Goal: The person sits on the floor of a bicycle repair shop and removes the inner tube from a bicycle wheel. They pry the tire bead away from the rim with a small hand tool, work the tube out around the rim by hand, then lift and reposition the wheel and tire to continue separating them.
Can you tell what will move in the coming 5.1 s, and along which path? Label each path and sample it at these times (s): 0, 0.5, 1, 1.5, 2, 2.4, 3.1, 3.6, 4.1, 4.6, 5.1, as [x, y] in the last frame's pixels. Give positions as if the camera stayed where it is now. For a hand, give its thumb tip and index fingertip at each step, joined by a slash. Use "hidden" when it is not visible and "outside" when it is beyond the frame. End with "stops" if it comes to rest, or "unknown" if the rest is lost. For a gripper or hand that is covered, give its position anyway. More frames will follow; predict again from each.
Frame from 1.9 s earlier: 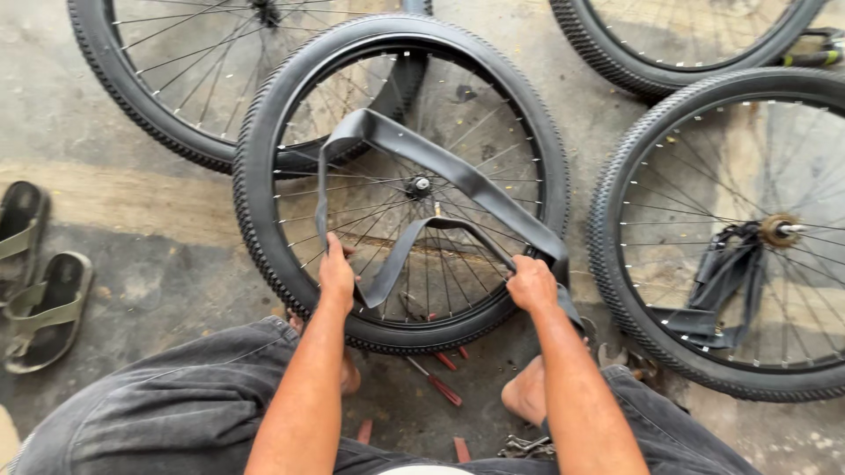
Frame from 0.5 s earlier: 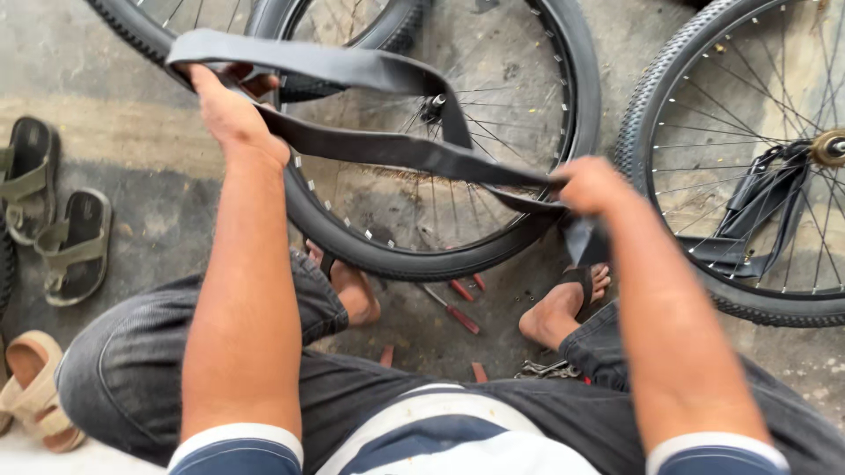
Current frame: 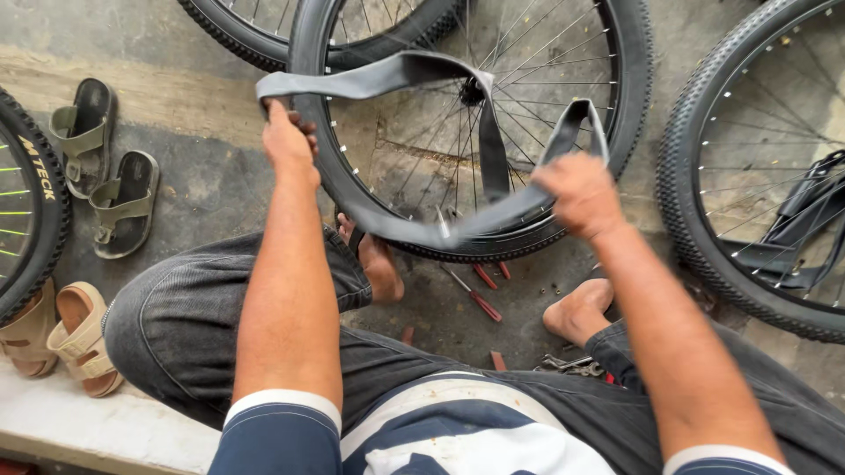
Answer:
black spoked bicycle wheel with knobby tire: [470, 92] [466, 95] [461, 102] [462, 99] [473, 114] [482, 124] stops
flat gray rubber inner tube: [475, 79] [477, 90] [474, 95] [477, 99] [490, 130] [505, 147] stops
left hand: [266, 91]/[297, 109] [348, 76]/[286, 56] [386, 238]/[387, 235] [385, 227]/[382, 227] [424, 257]/[421, 254] [443, 290]/[452, 271] [443, 252]/[449, 245] [434, 271]/[435, 270] stops
right hand: [550, 187]/[533, 174] [454, 242]/[458, 208] [457, 224]/[445, 205] [445, 223]/[433, 216] [466, 263]/[446, 255] [495, 274]/[477, 271] [461, 302]/[459, 277] [452, 307]/[459, 289] [452, 300]/[460, 295] [452, 297]/[460, 292] [452, 293]/[467, 286]

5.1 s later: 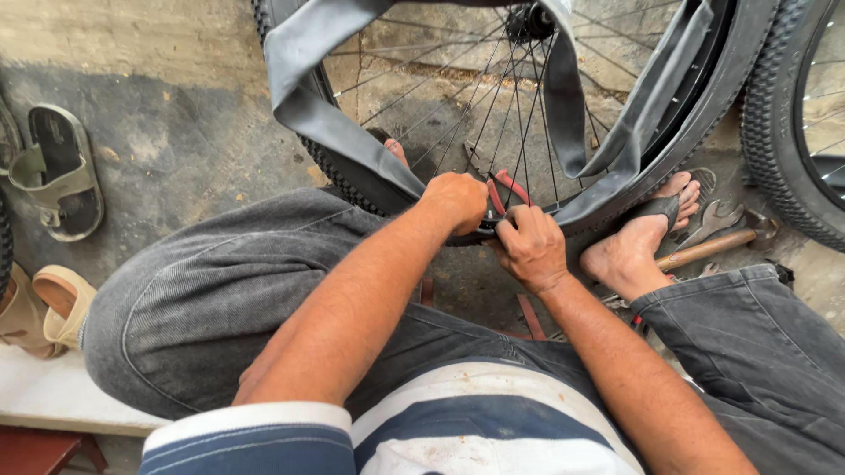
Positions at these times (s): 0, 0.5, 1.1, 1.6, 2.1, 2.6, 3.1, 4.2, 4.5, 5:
left hand: [457, 221]/[465, 213] [463, 212]/[466, 205] [494, 164]/[483, 142] [543, 122]/[546, 111] [532, 125]/[527, 118] [525, 124]/[521, 115] [525, 121]/[520, 115] [507, 126]/[506, 109] [507, 123]/[506, 110] [505, 119]/[504, 107]
right hand: [487, 243]/[505, 236] [487, 233]/[503, 220] [610, 204]/[621, 189] [508, 200]/[511, 191] [494, 191]/[499, 175] [499, 179]/[510, 175] [493, 188]/[492, 168] [492, 184]/[491, 176] [489, 196]/[486, 181] [491, 192]/[488, 179]

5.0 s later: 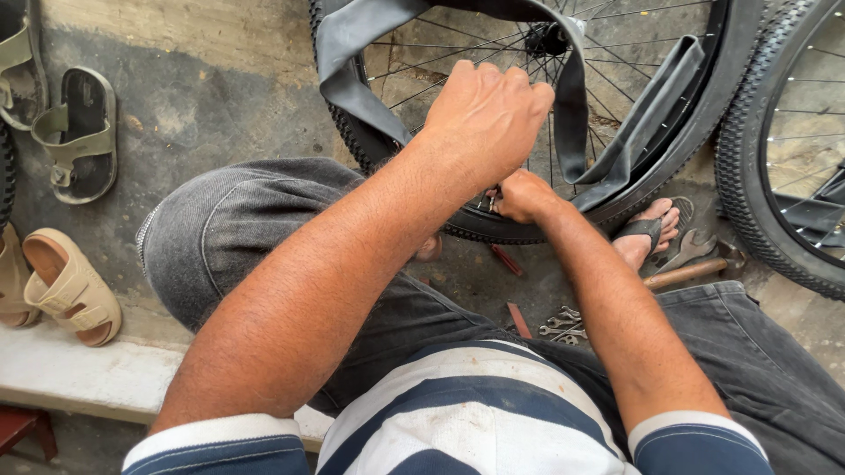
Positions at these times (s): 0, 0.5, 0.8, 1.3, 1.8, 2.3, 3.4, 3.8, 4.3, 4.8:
left hand: [523, 119]/[523, 109] [516, 118]/[519, 106] [520, 155]/[523, 113] [510, 156]/[510, 109] [513, 163]/[514, 118] [495, 156]/[499, 122] [480, 166]/[490, 113] [482, 165]/[491, 115] [488, 158]/[490, 119] [489, 159]/[489, 122]
right hand: [495, 202]/[493, 190] [488, 209]/[490, 192] [558, 208]/[564, 206] [571, 245]/[575, 250] [551, 250]/[557, 244] [481, 200]/[477, 189] [471, 195]/[479, 170] [474, 196]/[481, 174] [475, 195]/[483, 171] [474, 198]/[478, 177]

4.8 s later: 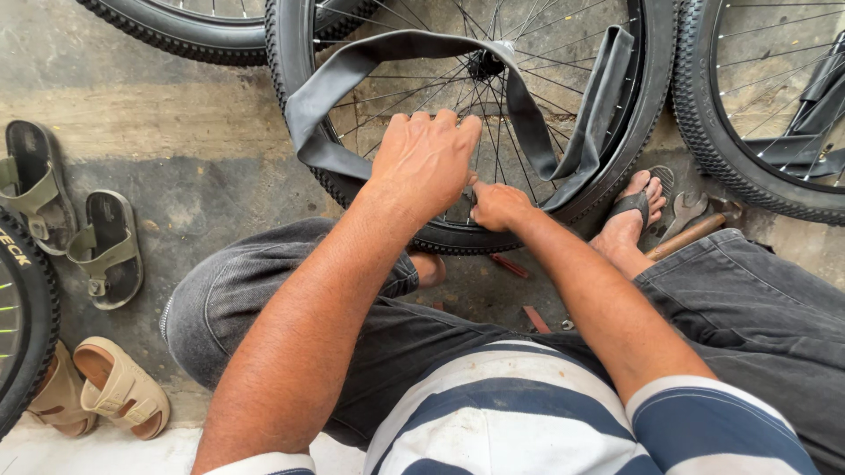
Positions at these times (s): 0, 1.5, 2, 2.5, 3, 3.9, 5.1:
left hand: [471, 176]/[462, 145] [464, 169]/[459, 142] [466, 173]/[462, 140] [467, 174]/[462, 141] [467, 174]/[462, 141] [479, 167]/[476, 133] [477, 170]/[468, 129]
right hand: [475, 215]/[475, 195] [475, 214]/[470, 178] [476, 205]/[475, 177] [476, 206]/[475, 177] [475, 207]/[474, 175] [494, 192]/[493, 176] [551, 237]/[572, 237]

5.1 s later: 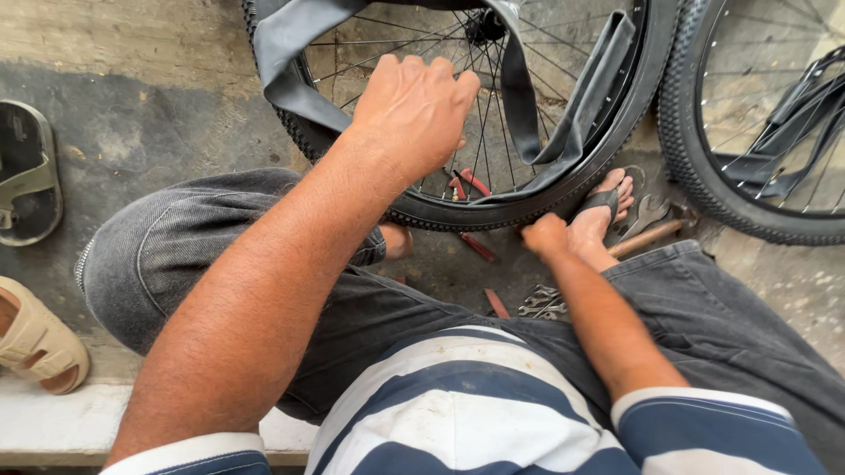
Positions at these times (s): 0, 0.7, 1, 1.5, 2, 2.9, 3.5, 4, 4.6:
left hand: [458, 143]/[455, 95] [462, 122]/[461, 104] [463, 116]/[462, 106] [459, 117]/[457, 105] [454, 119]/[456, 103] [458, 116]/[458, 105] [459, 145]/[456, 96] [445, 134]/[438, 90] [467, 110]/[467, 102]
right hand: [517, 223]/[536, 226] [457, 182]/[455, 179] [449, 192]/[455, 193] [446, 192]/[447, 182] [444, 194]/[448, 185] [441, 194]/[445, 184] [584, 185]/[595, 183] [551, 197]/[561, 194] [515, 170]/[509, 161]

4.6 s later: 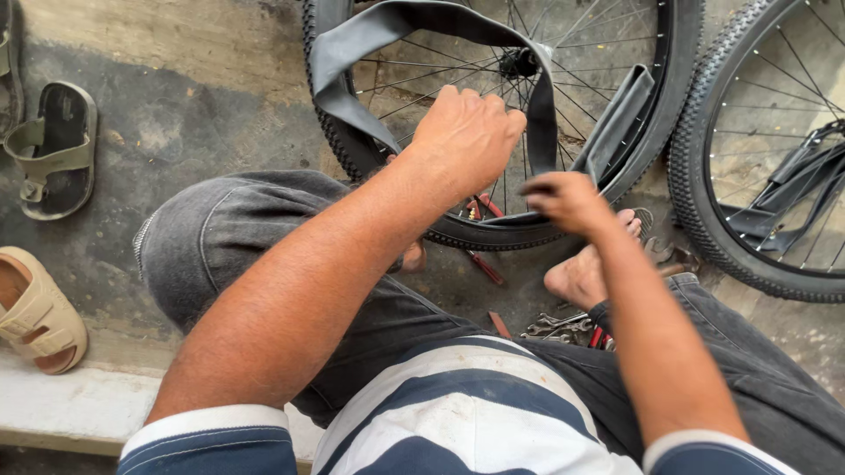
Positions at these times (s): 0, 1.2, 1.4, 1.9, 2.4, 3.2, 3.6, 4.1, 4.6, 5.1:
black spoked bicycle wheel with knobby tire: [518, 63] [518, 63] [518, 63] [507, 57] [482, 40] [472, 41] [468, 40] [463, 39] [422, 18] [421, 20]
flat gray rubber inner tube: [543, 92] [543, 92] [543, 92] [543, 92] [543, 92] [501, 85] [491, 89] [538, 14] [516, 128] [519, 114]
left hand: [497, 140]/[497, 133] [490, 146]/[490, 134] [487, 148]/[487, 136] [474, 209]/[471, 200] [411, 152]/[405, 150] [469, 188]/[466, 186] [460, 199]/[460, 191] [440, 215]/[437, 214] [383, 199]/[380, 184] [422, 184]/[422, 172]
right hand: [530, 201]/[524, 192] [464, 213]/[459, 210] [465, 201]/[473, 197] [527, 197]/[546, 188] [500, 184]/[491, 164] [490, 182]/[478, 179] [483, 158]/[489, 157] [548, 53]/[552, 65] [616, 88]/[635, 69] [471, 151]/[465, 141]

